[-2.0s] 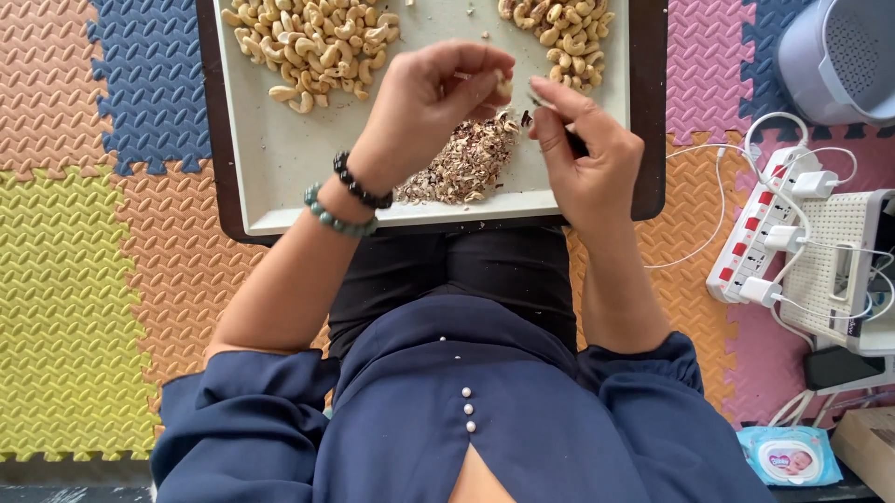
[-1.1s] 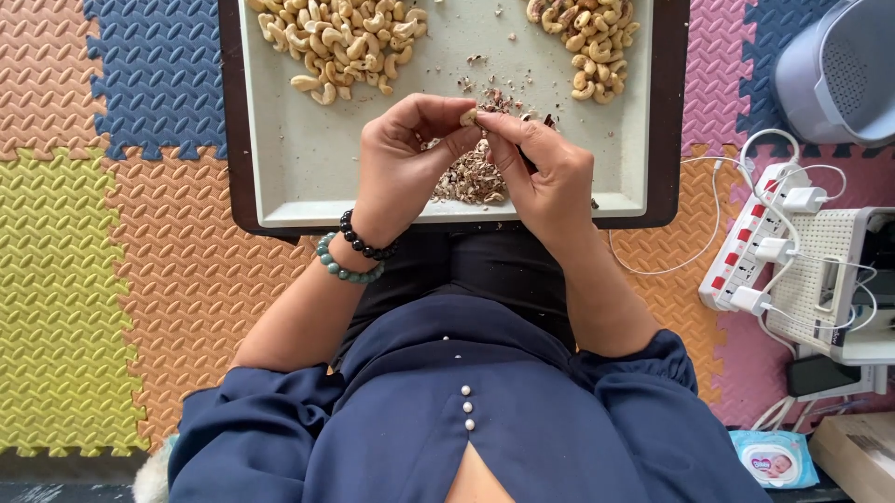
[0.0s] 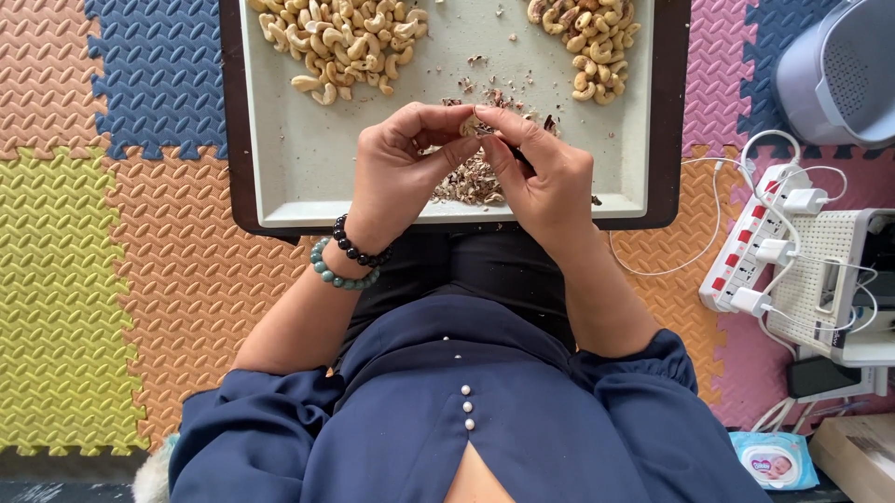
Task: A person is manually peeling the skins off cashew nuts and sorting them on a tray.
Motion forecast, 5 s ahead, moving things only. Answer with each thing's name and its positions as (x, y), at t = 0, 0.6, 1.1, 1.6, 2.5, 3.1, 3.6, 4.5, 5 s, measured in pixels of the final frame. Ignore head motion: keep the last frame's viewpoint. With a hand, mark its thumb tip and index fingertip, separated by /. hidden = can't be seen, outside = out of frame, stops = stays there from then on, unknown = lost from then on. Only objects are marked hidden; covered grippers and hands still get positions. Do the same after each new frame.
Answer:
left hand: (479, 144)/(467, 110) (472, 139)/(462, 104) (467, 143)/(461, 119) (471, 144)/(464, 116) (461, 134)/(460, 110) (455, 126)/(463, 103) stops
right hand: (487, 136)/(478, 107) (493, 134)/(479, 116) (484, 143)/(469, 125) (490, 139)/(479, 115) (489, 136)/(478, 115) (493, 126)/(478, 112) (481, 149)/(475, 121) (480, 148)/(468, 131) (488, 140)/(476, 119)

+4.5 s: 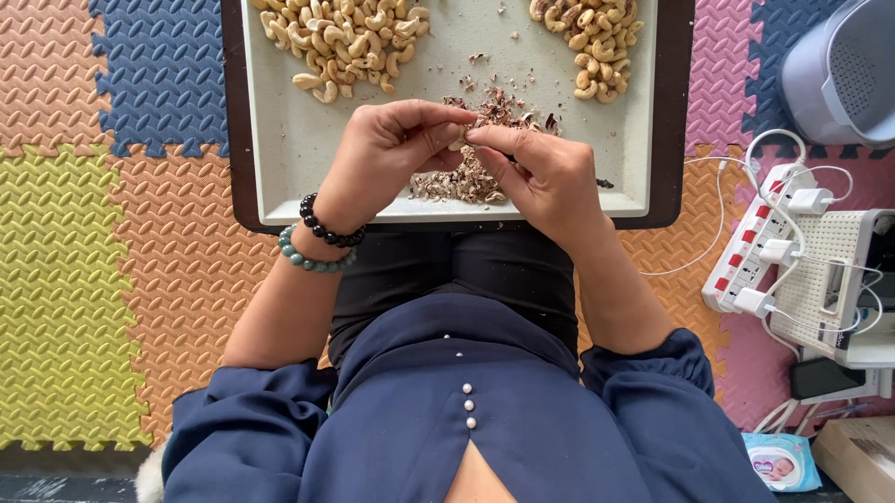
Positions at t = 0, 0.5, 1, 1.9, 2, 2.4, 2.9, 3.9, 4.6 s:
left hand: (452, 127)/(462, 114) (451, 121)/(462, 107) (460, 129)/(458, 108) (456, 121)/(462, 106) (455, 127)/(461, 115) (449, 121)/(465, 122) (450, 130)/(455, 111) (457, 134)/(458, 96) (458, 139)/(463, 108)
right hand: (480, 145)/(468, 128) (489, 138)/(476, 116) (484, 131)/(472, 109) (488, 140)/(472, 129) (486, 144)/(473, 132) (495, 149)/(466, 128) (491, 146)/(480, 118) (486, 132)/(475, 111) (485, 137)/(473, 119)

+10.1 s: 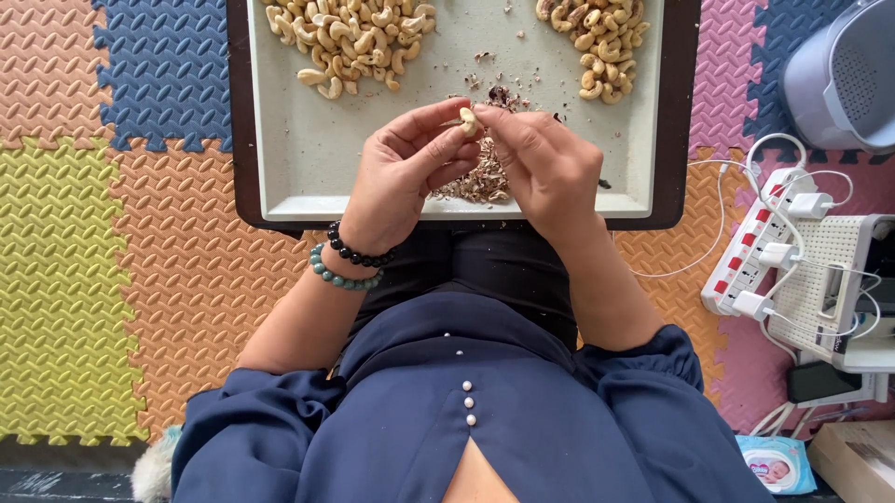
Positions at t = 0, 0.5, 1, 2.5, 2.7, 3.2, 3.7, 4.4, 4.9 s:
small black peeling knife: (534, 155) (532, 154) (531, 151) (528, 159) (523, 162) (543, 157) (574, 160) (548, 159) (543, 176)
cashew nut: hidden hidden hidden hidden hidden hidden hidden (492, 112) (491, 140)
left hand: (458, 131)/(460, 103) (457, 137)/(462, 114) (457, 127)/(458, 101) (464, 133)/(454, 116) (469, 138)/(460, 124) (477, 144)/(460, 124) outside (484, 127)/(492, 92) (483, 156)/(485, 130)
right hand: (496, 129)/(479, 110) (488, 131)/(474, 116) (496, 129)/(485, 114) (496, 136)/(479, 113) (486, 145)/(472, 121) (513, 132)/(496, 111) (529, 130)/(528, 103) (514, 142)/(510, 112) (507, 148)/(497, 129)

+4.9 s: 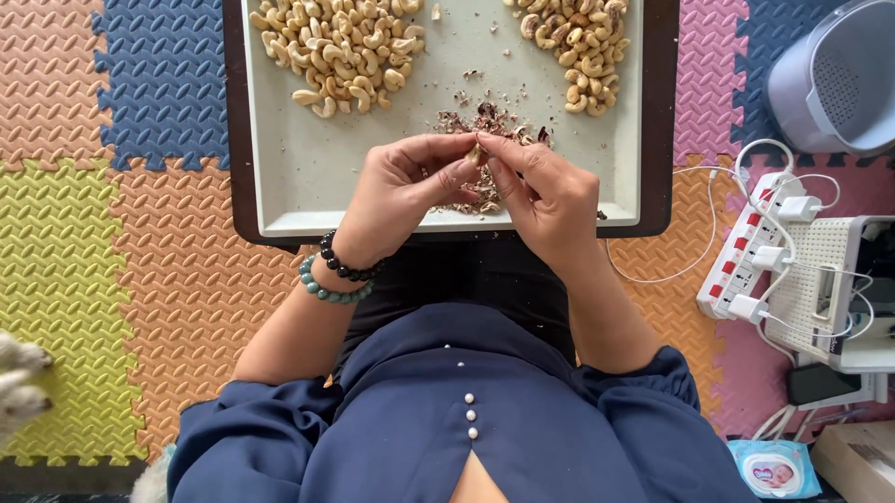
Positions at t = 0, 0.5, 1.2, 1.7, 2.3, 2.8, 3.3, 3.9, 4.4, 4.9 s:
small black peeling knife: (527, 183) (526, 181) (521, 182) (524, 184) (524, 184) (522, 182) (561, 171) (573, 157) (535, 179) (527, 193)
cashew nut: (477, 149) (464, 147) (462, 149) (459, 155) (464, 155) (466, 153) hidden hidden hidden hidden
cashew nut: hidden hidden hidden hidden hidden hidden hidden (507, 37) (482, 137) (480, 149)
left hand: (470, 165)/(471, 140) (447, 140)/(464, 136) (446, 155)/(452, 147) (450, 159)/(453, 159) (447, 152)/(465, 146) (457, 159)/(468, 143) (416, 44)/(419, 16) (496, 30)/outside (475, 136)/(483, 122) (473, 157)/(481, 145)
right hand: (492, 156)/(481, 139) (490, 156)/(478, 135) (488, 163)/(477, 145) (481, 166)/(464, 149) (483, 165)/(473, 143) (483, 159)/(474, 139) (527, 151)/(525, 130) (546, 135)/(555, 104) (498, 155)/(494, 128) (493, 162)/(486, 143)

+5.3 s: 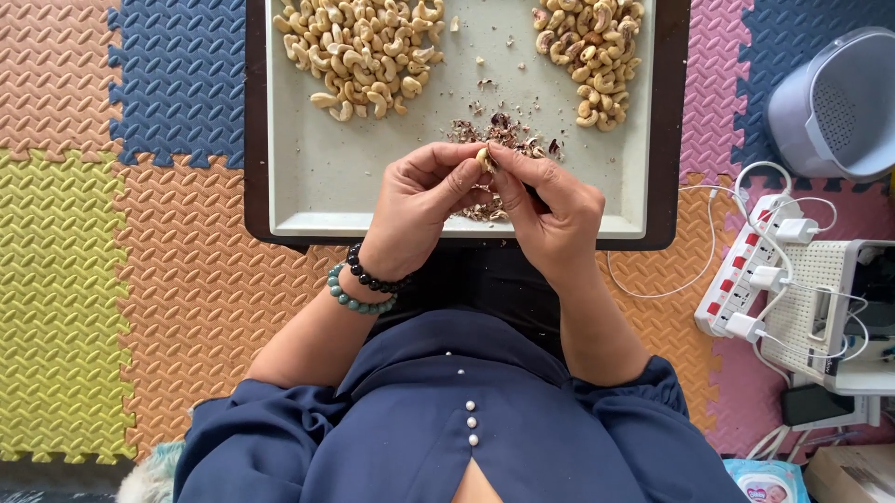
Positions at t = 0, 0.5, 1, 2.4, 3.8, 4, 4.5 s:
small black peeling knife: (534, 196) (535, 191) (525, 193) (594, 164) (543, 168) (538, 173) (530, 183)
cashew nut: hidden hidden hidden hidden (482, 120) (479, 130) (471, 145)
left hand: (474, 164)/(482, 151) (463, 164)/(472, 154) (463, 169)/(471, 159) (472, 42)/(480, 37) (478, 134)/(478, 105) (469, 137)/(472, 115) (459, 131)/(471, 124)
right hand: (497, 169)/(492, 151) (494, 170)/(493, 145) (486, 172)/(483, 156) (571, 145)/(571, 120) (507, 143)/(502, 115) (502, 145)/(491, 121) (489, 162)/(480, 148)

